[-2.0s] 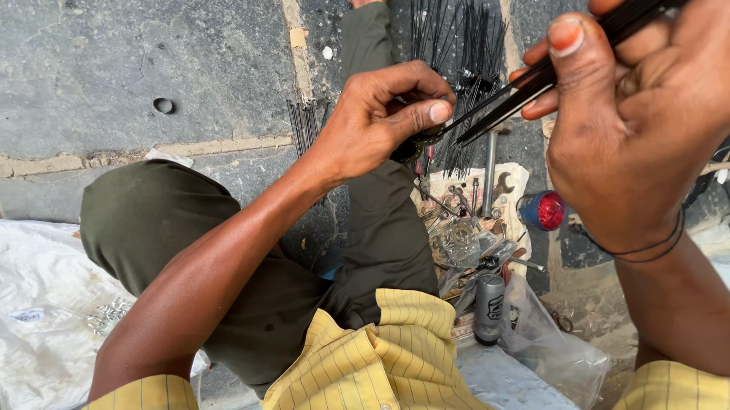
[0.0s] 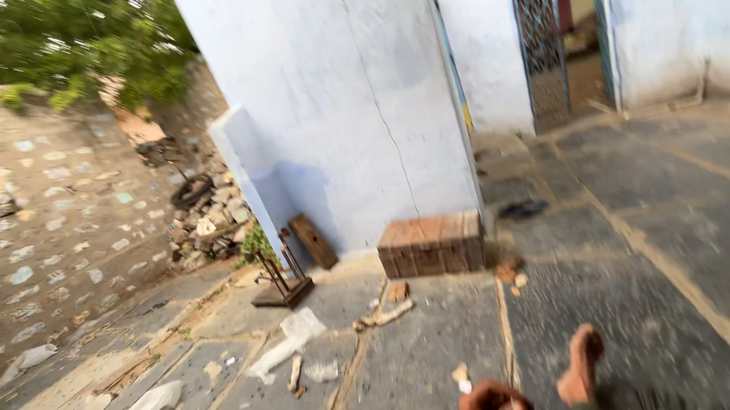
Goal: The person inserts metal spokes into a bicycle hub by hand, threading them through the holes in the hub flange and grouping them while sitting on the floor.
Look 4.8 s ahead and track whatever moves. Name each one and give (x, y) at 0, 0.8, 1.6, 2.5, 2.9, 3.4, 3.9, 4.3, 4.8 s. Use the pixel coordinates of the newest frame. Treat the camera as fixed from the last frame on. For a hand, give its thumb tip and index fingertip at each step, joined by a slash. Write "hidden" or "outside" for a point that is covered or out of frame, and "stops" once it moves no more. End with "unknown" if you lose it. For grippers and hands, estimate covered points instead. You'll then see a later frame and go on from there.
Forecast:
black bicycle hub: hidden outside (442, 367) (439, 372) (442, 367) (444, 348) (477, 324) (481, 317) (470, 343)
large bundle of black spokes: outside outside outside outside outside (686, 407) outside outside outside
left hand: (537, 407)/(533, 401) (589, 409)/(591, 397) (430, 363)/(426, 360) (427, 363)/(422, 368) (427, 351)/(427, 352) (430, 338)/(428, 337) (470, 330)/(465, 328) (475, 318)/(468, 315) (466, 334)/(458, 333)
right hand: (603, 295)/(606, 293) (729, 408)/outside outside outside (554, 388)/(551, 396) (602, 378)/(612, 390) outside outside outside

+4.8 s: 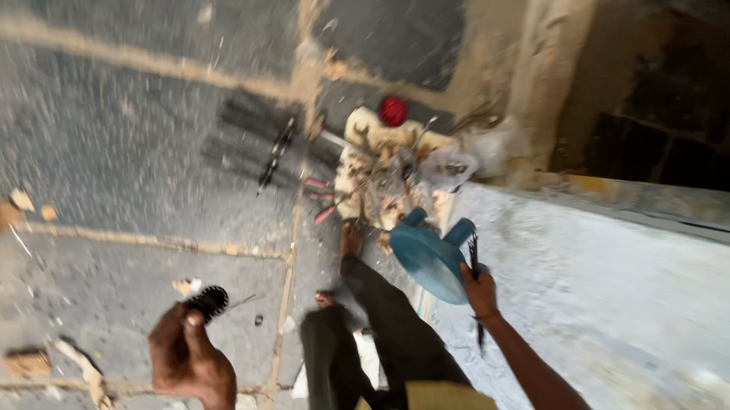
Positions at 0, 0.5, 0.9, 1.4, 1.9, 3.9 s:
black bicycle hub: (205, 304) (237, 153) (303, 115) (324, 45) (352, 14) hidden
large bundle of black spokes: (477, 290) (529, 177) (514, 144) (529, 99) (427, 44) outside
blue plastic stool: (431, 260) (505, 124) (484, 91) (400, 113) stops
left hand: (193, 308)/(187, 307) (217, 160)/(195, 149) (293, 130)/(281, 126) (314, 55)/(302, 47) (361, 30)/(349, 29) (182, 101)/(175, 106)
right hand: (461, 261)/(466, 272) (501, 142)/(492, 167) (490, 123)/(486, 142) (499, 121)/(503, 137) (422, 85)/(429, 90) outside

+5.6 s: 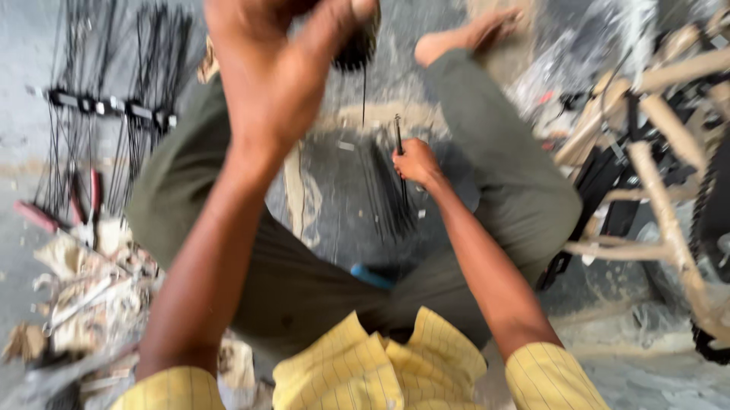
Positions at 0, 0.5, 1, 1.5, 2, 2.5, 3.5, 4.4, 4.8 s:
black bicycle hub: (354, 41) (382, 34) (380, 41) (397, 30) (406, 38) (416, 28) (407, 30) (412, 33) (415, 38)
small bunch of black spokes: (399, 154) outside outside outside outside outside outside outside outside
left hand: outside/(352, 4) (411, 6)/outside (431, 12)/outside (444, 4)/outside (456, 9)/outside (459, 7)/outside (446, 9)/outside (440, 6)/outside (443, 18)/outside
right hand: (400, 153)/(402, 156) outside outside outside outside outside outside outside outside

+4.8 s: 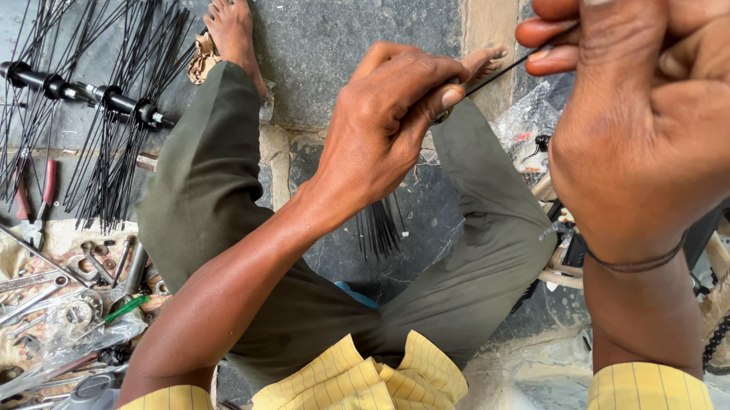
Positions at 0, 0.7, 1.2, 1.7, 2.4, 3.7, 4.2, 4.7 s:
black bicycle hub: (433, 106) (397, 93) (409, 81) (425, 95) (444, 125) stops
small bunch of black spokes: (559, 40) hidden hidden (641, 36) (687, 88) (689, 87) (660, 103) (653, 72)
left hand: (460, 97)/(460, 75) (423, 83)/(415, 80) (422, 69)/(410, 66) (458, 85)/(455, 62) (497, 122)/(494, 91) (492, 115)/(487, 92) (485, 119)/(483, 95) (475, 124)/(475, 101)
right hand: (561, 35)/(544, 49) (399, 137)/(407, 136) (346, 189)/(355, 181) (602, 51)/(609, 54) (658, 101)/(723, 71) (651, 99)/(697, 59) (635, 98)/(691, 66) (635, 78)/(629, 54)

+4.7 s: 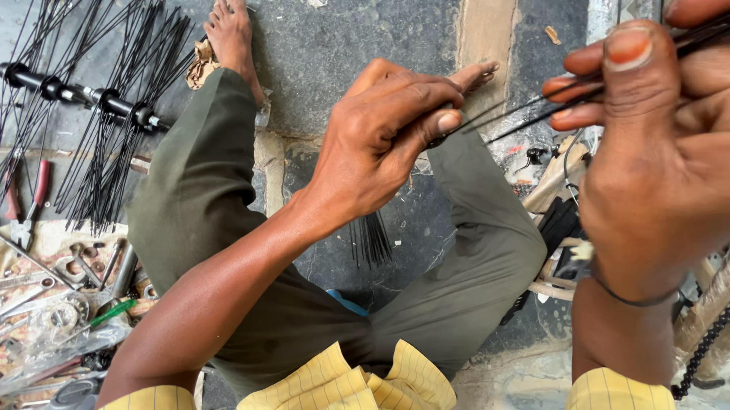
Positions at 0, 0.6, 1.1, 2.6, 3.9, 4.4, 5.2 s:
black bicycle hub: (427, 128) (422, 129) (420, 125) (414, 129) (409, 113) (401, 127) (417, 131)
small bunch of black spokes: (616, 77) (584, 131) (562, 167) hidden (631, 152) (588, 172) (601, 178)
left hand: (454, 126)/(454, 104) (450, 121)/(446, 102) (444, 111)/(444, 99) (437, 116)/(435, 109) (455, 105)/(445, 87) (462, 120)/(453, 97) (465, 123)/(462, 102)
right hand: (598, 82)/(594, 61) (547, 65)/(563, 61) (545, 155)/(569, 162) (465, 158)/(462, 141) (659, 184)/(621, 156) (622, 191)/(585, 159) (648, 183)/(625, 156)

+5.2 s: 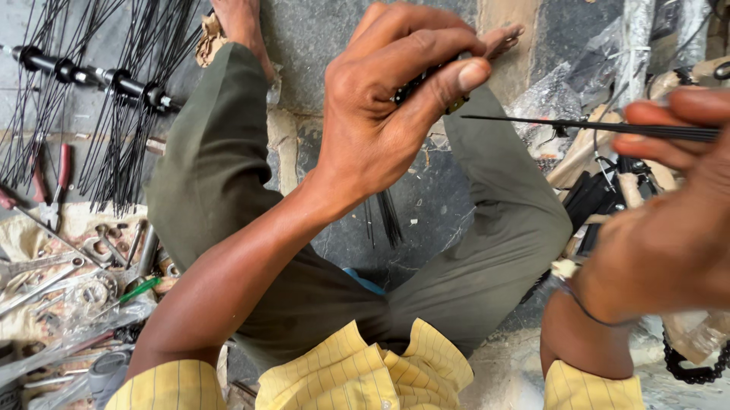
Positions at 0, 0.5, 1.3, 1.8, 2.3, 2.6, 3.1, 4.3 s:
black bicycle hub: (431, 87) (432, 90) (435, 89) (431, 92) (431, 96) (430, 95) (437, 108) (411, 82)
small bunch of black spokes: (633, 129) (622, 116) (622, 119) (609, 119) (617, 141) (628, 126) hidden hidden
left hand: (483, 75)/(480, 52) (482, 79)/(480, 57) (486, 73)/(482, 57) (484, 79)/(482, 51) (483, 81)/(471, 50) (478, 85)/(465, 56) (482, 87)/(476, 61) (433, 46)/(430, 37)
right hand: (688, 128)/(661, 104) (663, 100)/(630, 84) (622, 114)/(595, 100) (579, 87)/(617, 108) (574, 126)/(583, 114) (665, 131)/(655, 112) (577, 121)/(573, 94) (382, 145)/(392, 143)

